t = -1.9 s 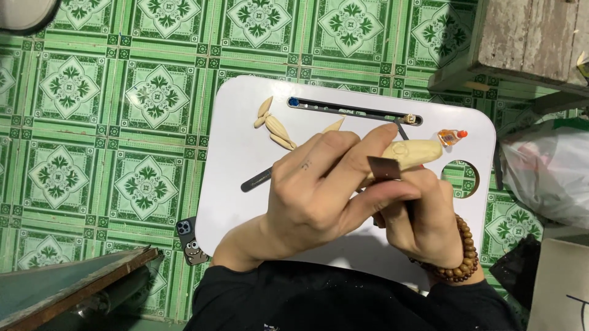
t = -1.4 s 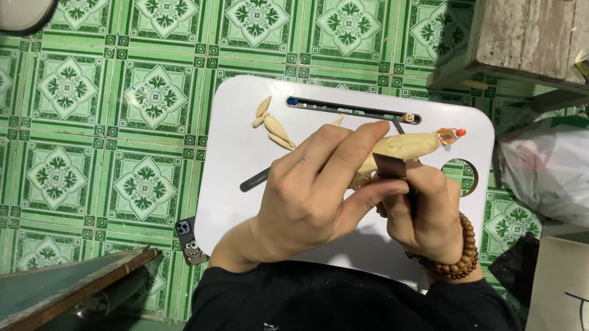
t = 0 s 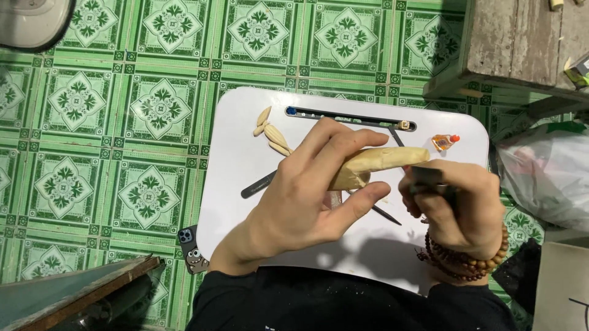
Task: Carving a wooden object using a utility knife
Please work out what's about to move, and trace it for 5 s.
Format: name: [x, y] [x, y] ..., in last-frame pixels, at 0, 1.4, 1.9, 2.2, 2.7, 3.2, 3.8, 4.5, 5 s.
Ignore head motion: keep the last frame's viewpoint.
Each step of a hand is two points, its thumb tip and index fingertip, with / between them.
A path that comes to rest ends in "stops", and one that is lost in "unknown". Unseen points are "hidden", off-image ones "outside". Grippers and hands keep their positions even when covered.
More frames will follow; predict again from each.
pale carved wooden figure: [368, 164] [386, 151] [360, 157] [362, 166] [365, 172] [366, 173] [365, 170] [384, 163] [373, 176]
green-handled utility knife: [433, 186] [424, 191] [412, 168] [404, 182] [399, 186] [401, 187] [398, 184] [390, 184] [399, 187]
left hand: [385, 190]/[382, 137] [377, 170]/[386, 119] [369, 180]/[377, 137] [389, 185]/[375, 147] [385, 187]/[373, 153] [398, 192]/[374, 150] [400, 189]/[376, 147] [393, 181]/[384, 144] [401, 190]/[387, 149]
right hand: [422, 195]/[416, 179] [382, 171]/[389, 167] [406, 179]/[396, 156] [393, 188]/[392, 176] [386, 194]/[379, 172] [390, 197]/[391, 168] [388, 196]/[390, 168] [382, 194]/[380, 176] [389, 199]/[391, 181]

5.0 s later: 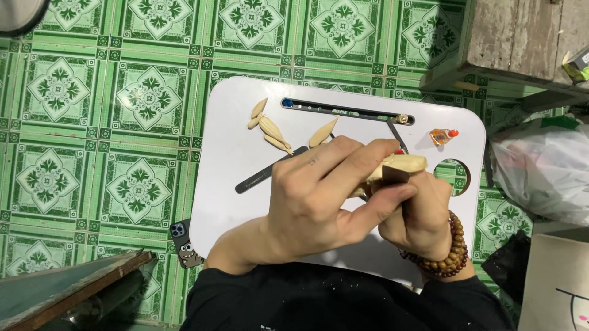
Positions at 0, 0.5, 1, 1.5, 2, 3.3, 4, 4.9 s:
pale carved wooden figure: [377, 172] [385, 159] [376, 163] [375, 165] [370, 148] [357, 149] [362, 149] [368, 142]
green-handled utility knife: [399, 182] [387, 179] [418, 177] [412, 180] [412, 175] [389, 161] [393, 168] [391, 167]
left hand: [407, 188]/[393, 144] [411, 195]/[395, 131] [408, 184]/[387, 148] [399, 173]/[384, 143] [382, 183]/[389, 112] [389, 168]/[364, 135] [378, 168]/[367, 129] [373, 172]/[384, 119]
right hand: [389, 194]/[390, 176] [384, 187]/[387, 189] [409, 187]/[406, 166] [399, 186]/[394, 177] [405, 193]/[400, 142] [380, 182]/[396, 125] [379, 185]/[403, 133] [379, 183]/[397, 131]

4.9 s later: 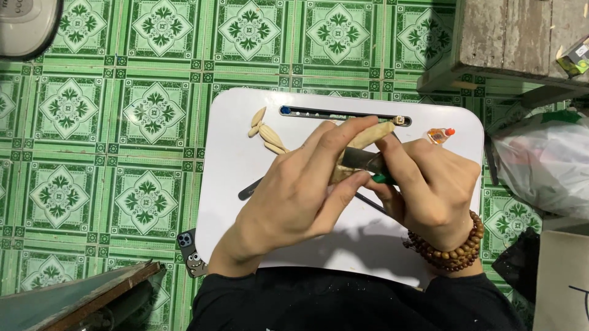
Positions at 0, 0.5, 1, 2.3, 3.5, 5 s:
pale carved wooden figure: [356, 144] [351, 149] [340, 145] [353, 149] [355, 158] [361, 157]
green-handled utility knife: [382, 167] [409, 153] [435, 151] [389, 172] [426, 161] [401, 169]
left hand: [363, 172]/[370, 121] [376, 160]/[358, 133] [351, 161]/[360, 108] [377, 176]/[365, 115] [381, 175]/[368, 124] [394, 183]/[359, 148]
right hand: [371, 183]/[386, 133] [394, 172]/[420, 112] [406, 158]/[434, 108] [379, 185]/[388, 136] [414, 174]/[433, 118] [390, 183]/[402, 135]

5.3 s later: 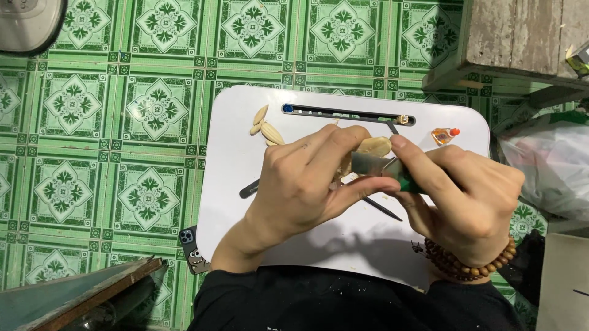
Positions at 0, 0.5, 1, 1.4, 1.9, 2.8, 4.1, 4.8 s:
pale carved wooden figure: [366, 149] [358, 161] [364, 147] [363, 148] [362, 151] [351, 158] [372, 149] [343, 152]
left hand: [395, 190]/[366, 135] [395, 186]/[356, 147] [391, 178]/[367, 117] [388, 180]/[364, 133] [392, 184]/[366, 136] [392, 179]/[360, 143] [380, 176]/[381, 125] [386, 169]/[360, 137]
right hand: [385, 185]/[401, 139] [396, 189]/[407, 138] [392, 184]/[402, 136] [394, 187]/[403, 135] [387, 187]/[402, 136] [402, 185]/[409, 129] [392, 185]/[403, 139] [392, 164]/[402, 127]

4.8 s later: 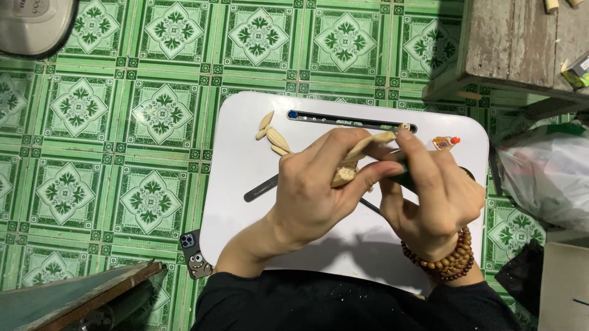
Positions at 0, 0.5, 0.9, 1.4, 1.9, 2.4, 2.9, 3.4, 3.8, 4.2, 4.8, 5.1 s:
pale carved wooden figure: [352, 154] [350, 151] [352, 148] [352, 142] [354, 147] [363, 149] [364, 158] [361, 143] [347, 135] [352, 143] [352, 156] [360, 159]
green-handled utility knife: [402, 170] [395, 157] [395, 152] [398, 156] [417, 159] [406, 170] [415, 168] [462, 151] [473, 158] [434, 154] [404, 172] [407, 175]
left hand: [395, 171]/[370, 141] [372, 159]/[378, 116] [374, 150]/[365, 122] [376, 157]/[375, 113] [380, 154]/[363, 132] [377, 168]/[383, 126] [389, 169]/[374, 147] [346, 142]/[378, 86] [354, 165]/[362, 92] [363, 168]/[368, 100] [375, 175]/[376, 109] [377, 183]/[381, 132]
right hand: [399, 167]/[409, 132] [387, 165]/[398, 123] [389, 157]/[402, 120] [389, 164]/[399, 123] [403, 169]/[424, 122] [388, 176]/[404, 133] [403, 175]/[419, 130] [435, 160]/[452, 114] [442, 166]/[463, 117] [415, 163]/[448, 113] [394, 177]/[394, 141] [397, 182]/[400, 142]

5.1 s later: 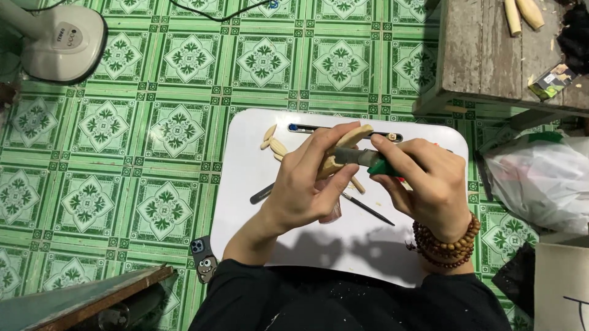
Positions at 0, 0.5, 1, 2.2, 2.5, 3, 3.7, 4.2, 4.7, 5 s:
pale carved wooden figure: [339, 149] [335, 159] [340, 155] [323, 154] [322, 147] [326, 156] [325, 153] [341, 156] [352, 158] [355, 158]
green-handled utility knife: [378, 163] [401, 160] [404, 172] [382, 174] [402, 166] [402, 166] [402, 163] [392, 174] [383, 176] [382, 175]
left hand: [353, 168]/[352, 127] [354, 168]/[342, 129] [347, 168]/[347, 136] [297, 142]/[352, 137] [294, 142]/[352, 130] [311, 147]/[354, 143] [306, 141]/[356, 139] [338, 166]/[362, 135] [367, 182]/[362, 129] [367, 179]/[364, 136]
right hand: [372, 169]/[371, 137] [402, 182]/[394, 130] [414, 181]/[391, 149] [371, 187]/[373, 152] [393, 182]/[398, 142] [391, 180]/[396, 141] [390, 177]/[397, 137] [382, 187]/[387, 147] stops

